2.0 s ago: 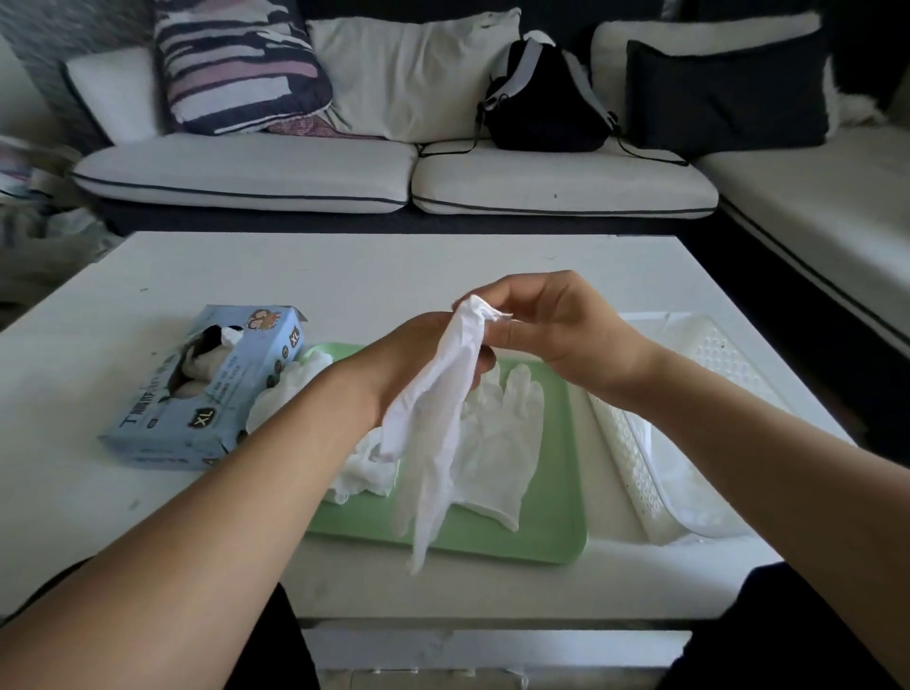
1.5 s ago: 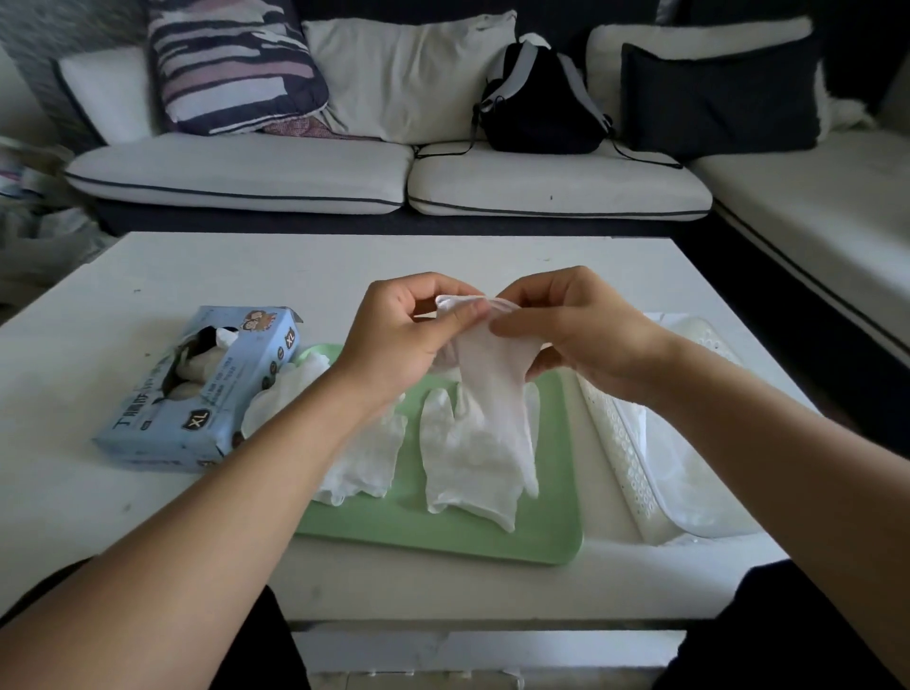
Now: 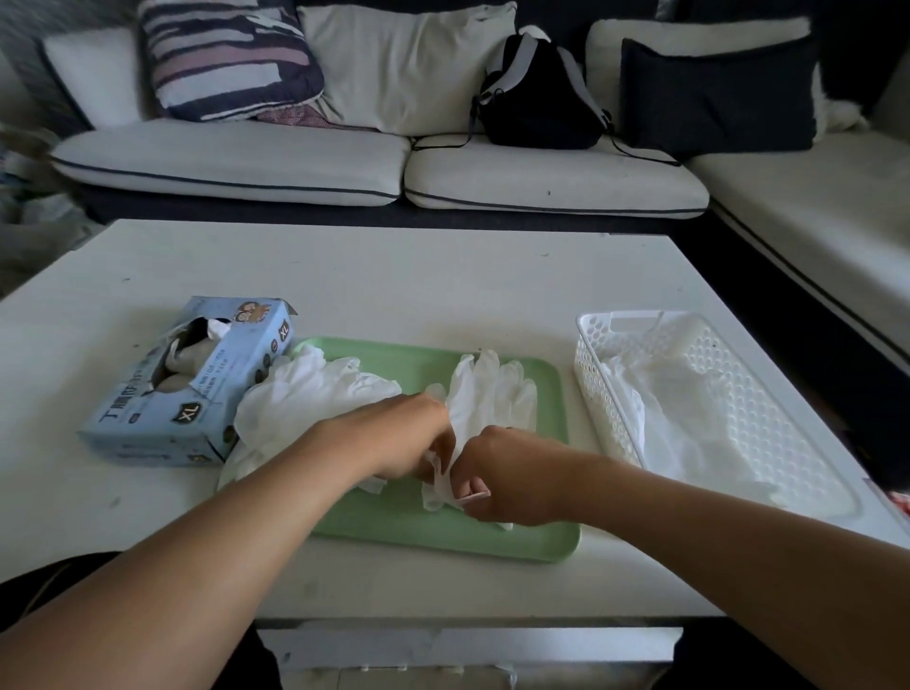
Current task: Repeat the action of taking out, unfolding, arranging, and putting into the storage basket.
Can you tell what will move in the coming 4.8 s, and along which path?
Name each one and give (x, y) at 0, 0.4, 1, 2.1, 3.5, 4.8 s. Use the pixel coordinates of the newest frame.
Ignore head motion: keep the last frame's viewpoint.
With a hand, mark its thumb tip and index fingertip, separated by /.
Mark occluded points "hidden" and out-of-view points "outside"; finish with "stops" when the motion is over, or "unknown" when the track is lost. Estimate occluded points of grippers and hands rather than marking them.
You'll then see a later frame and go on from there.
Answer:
white disposable glove: (483, 410) (474, 438) (474, 441) (488, 437) (483, 423) (598, 317)
left hand: (420, 464)/(439, 473) (427, 420)/(434, 421) (420, 422)/(417, 381) (466, 467)/(463, 385) (457, 520)/(448, 487) (594, 215)/(558, 282)
right hand: (469, 500)/(462, 503) (501, 430)/(513, 422) (542, 385)/(534, 384) (560, 375)/(541, 371) (478, 528)/(493, 492) (645, 224)/(614, 246)

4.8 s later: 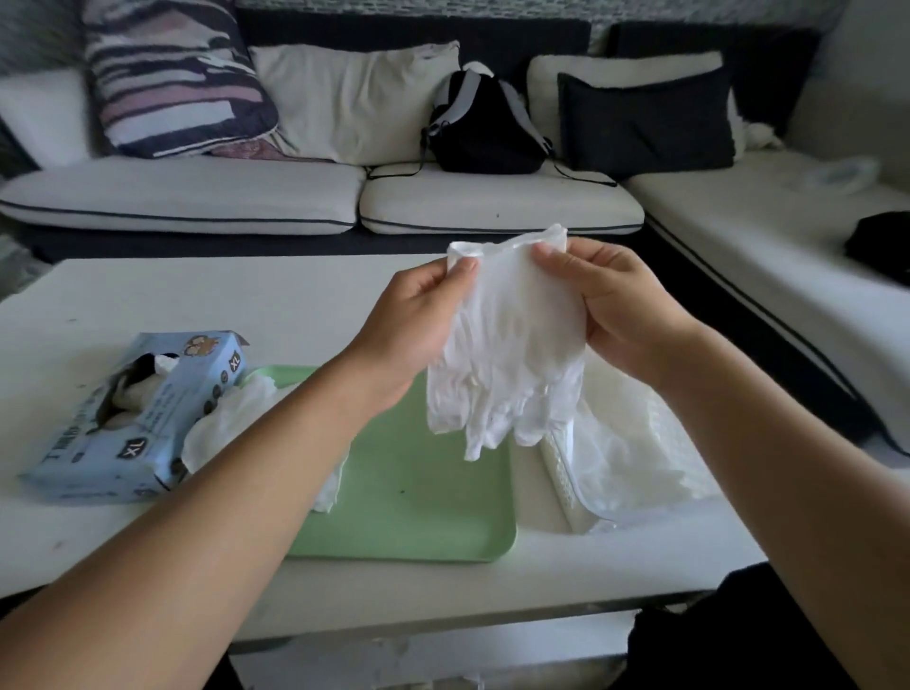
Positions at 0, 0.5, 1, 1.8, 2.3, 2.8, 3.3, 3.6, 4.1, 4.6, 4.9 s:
white disposable glove: (508, 334) (664, 347) (621, 344) (645, 449) (617, 433) (616, 428) (602, 420) (601, 423) (633, 453) hidden hidden
left hand: (486, 249)/(474, 305) (622, 251)/(638, 283) (619, 314)/(595, 337) (621, 441)/(621, 457) (598, 470)/(582, 435) (628, 484)/(590, 434) (615, 507)/(574, 391) (590, 485)/(563, 391) (624, 455)/(584, 389) (322, 425)/(325, 381) (269, 502)/(287, 432)
right hand: (538, 252)/(518, 271) (679, 238)/(660, 258) (658, 316)/(654, 321) (641, 405)/(655, 422) (644, 430)/(618, 380) (649, 512)/(604, 428) (635, 483)/(604, 374) (629, 494)/(601, 378) (611, 431)/(594, 362) (354, 460)/(339, 421) (318, 510)/(303, 477)

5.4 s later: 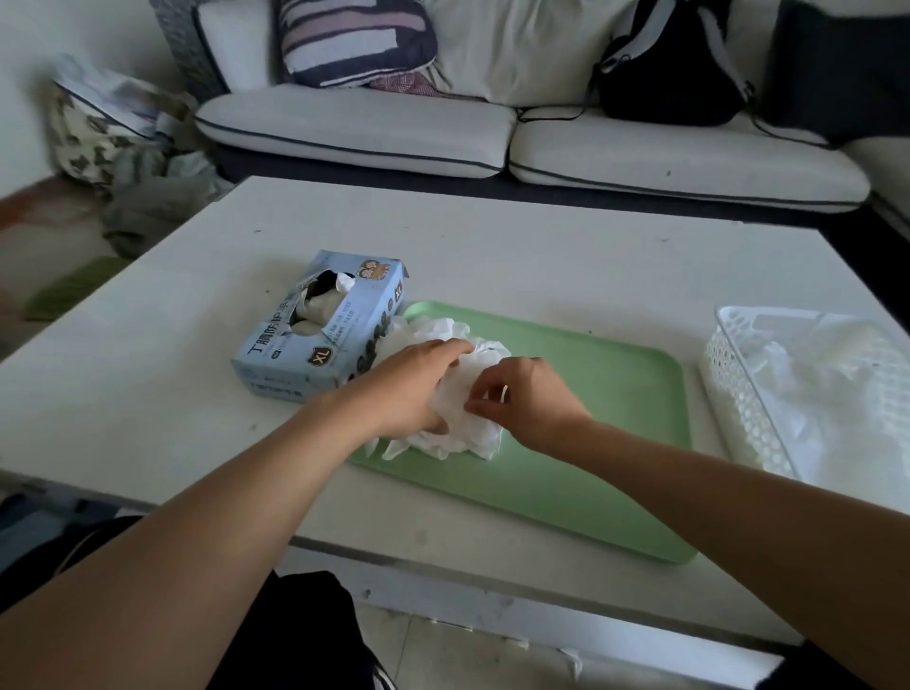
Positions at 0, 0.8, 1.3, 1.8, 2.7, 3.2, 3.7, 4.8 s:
white disposable glove: (462, 391) (459, 399) (581, 415) (605, 356) (662, 355) (646, 358) (652, 358) (656, 288)
left hand: (446, 432)/(468, 344) (441, 431)/(462, 360) (466, 425)/(470, 349) (651, 299)/(619, 318) (654, 297)/(645, 300) (660, 340)/(641, 292) (643, 300)/(642, 316) (625, 236)/(595, 266)
right hand: (468, 406)/(470, 397) (488, 402)/(483, 399) (606, 384)/(606, 401) (625, 318)/(602, 333) (656, 339)/(621, 311) (681, 331)/(651, 278) (662, 333)/(627, 341) (680, 237)/(670, 248)

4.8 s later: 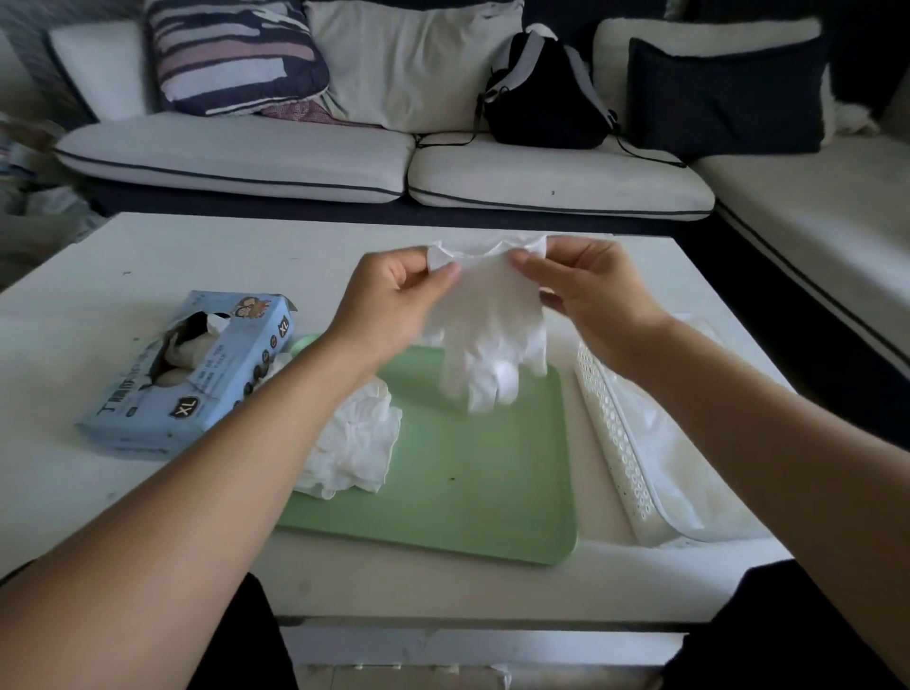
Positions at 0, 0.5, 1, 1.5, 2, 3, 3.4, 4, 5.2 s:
white disposable glove: (486, 313) (473, 423) (481, 458) (487, 454) (469, 480) stops
white disposable glove: hidden hidden hidden hidden hidden (337, 433) (337, 433) (332, 412) (414, 336)
left hand: (464, 264)/(450, 292) (416, 475)/(443, 472) (459, 506)/(462, 454) (484, 531)/(478, 454) (319, 440)/(313, 366) (317, 474)/(323, 389) (315, 473)/(323, 391) (315, 473)/(318, 378) (400, 349)/(405, 363)
right hand: (515, 262)/(508, 272) (494, 490)/(483, 478) (525, 395)/(534, 382) (539, 392)/(533, 385) (405, 480)/(359, 434) (365, 468)/(343, 417) (361, 475)/(345, 406) (387, 433)/(366, 396) (473, 295)/(469, 254)

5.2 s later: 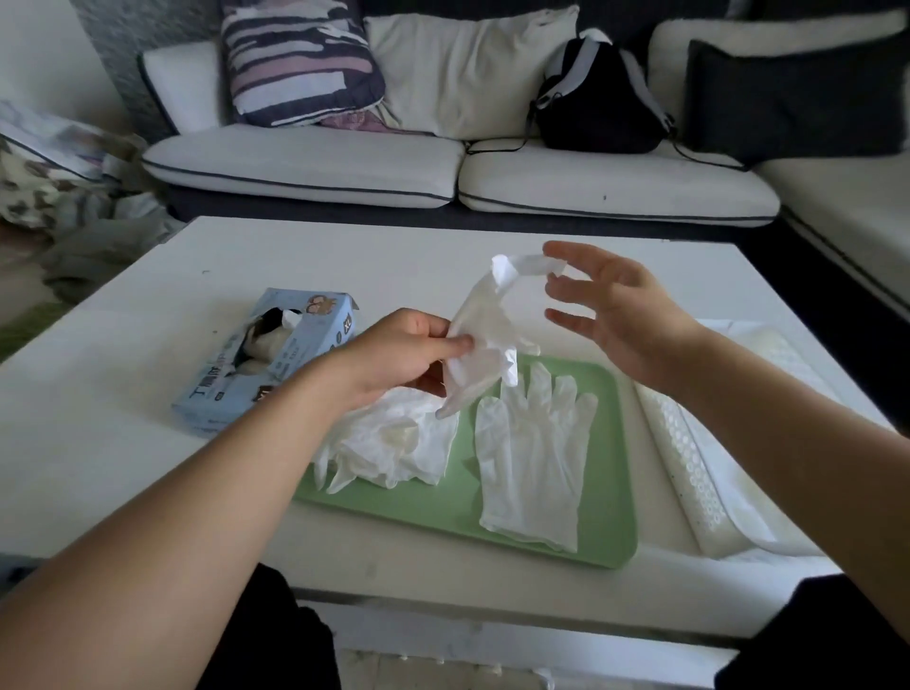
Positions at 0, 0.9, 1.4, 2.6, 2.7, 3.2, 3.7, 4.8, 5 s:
white disposable glove: (483, 334) (580, 328) (535, 361) (557, 312) (568, 288) (542, 409) (540, 433) (535, 457) (536, 457)
left hand: (469, 346)/(472, 360) (576, 304)/(540, 282) (555, 290)/(556, 274) (535, 266)/(531, 256) (536, 265)/(538, 253) (499, 465)/(503, 460) (532, 519)/(494, 507) (511, 474)/(490, 413) (509, 487)/(490, 421)
right hand: (544, 295)/(539, 256) (582, 253)/(592, 289) (563, 314)/(533, 276) (585, 276)/(588, 276) (589, 280)/(589, 278) (546, 475)/(535, 472) (539, 525)/(543, 521) (542, 395)/(552, 367) (556, 377)/(565, 365)

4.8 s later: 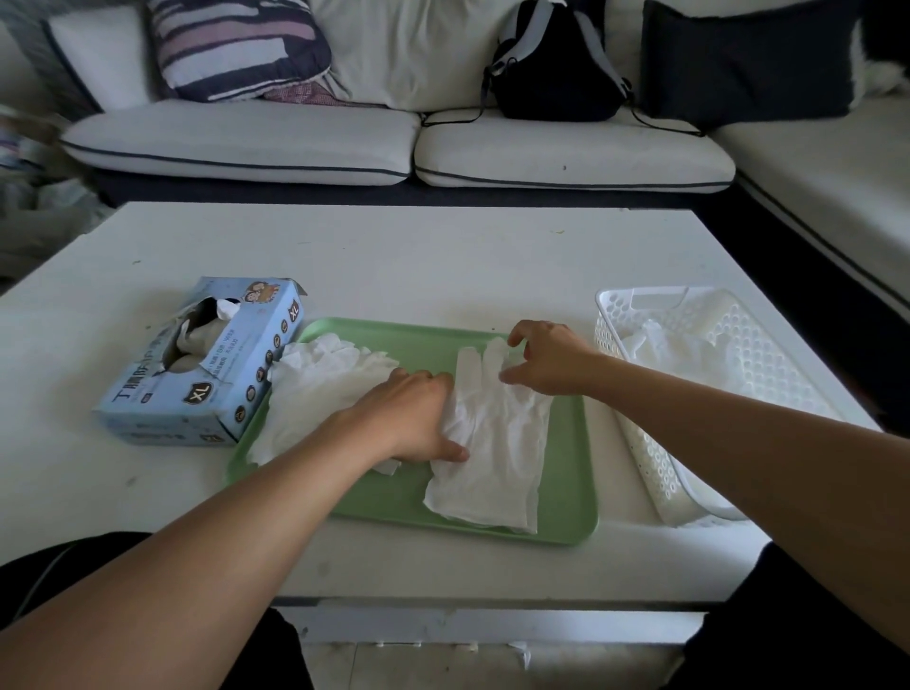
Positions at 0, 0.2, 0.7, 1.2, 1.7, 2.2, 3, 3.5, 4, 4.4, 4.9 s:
white disposable glove: (495, 438) (495, 438) (496, 437) (497, 436) (490, 424) (492, 422) (508, 358) (567, 283) (801, 268) (781, 308) (748, 328)
left hand: (469, 458)/(447, 396) (468, 471)/(448, 404) (471, 474)/(446, 407) (471, 491)/(436, 458) (464, 491)/(454, 483) (435, 483)/(460, 491) (510, 329)/(494, 335) (515, 213)/(524, 235) (794, 172)/(787, 177) (753, 192)/(750, 214) (730, 325)/(697, 345)
right hand: (500, 375)/(510, 344) (514, 355)/(523, 342) (549, 347)/(542, 337) (552, 368)/(541, 350) (511, 523)/(515, 512) (516, 515)/(508, 505) (531, 331)/(496, 329) (591, 223)/(568, 229) (853, 158)/(820, 167) (820, 188)/(790, 200) (777, 336)/(774, 325)

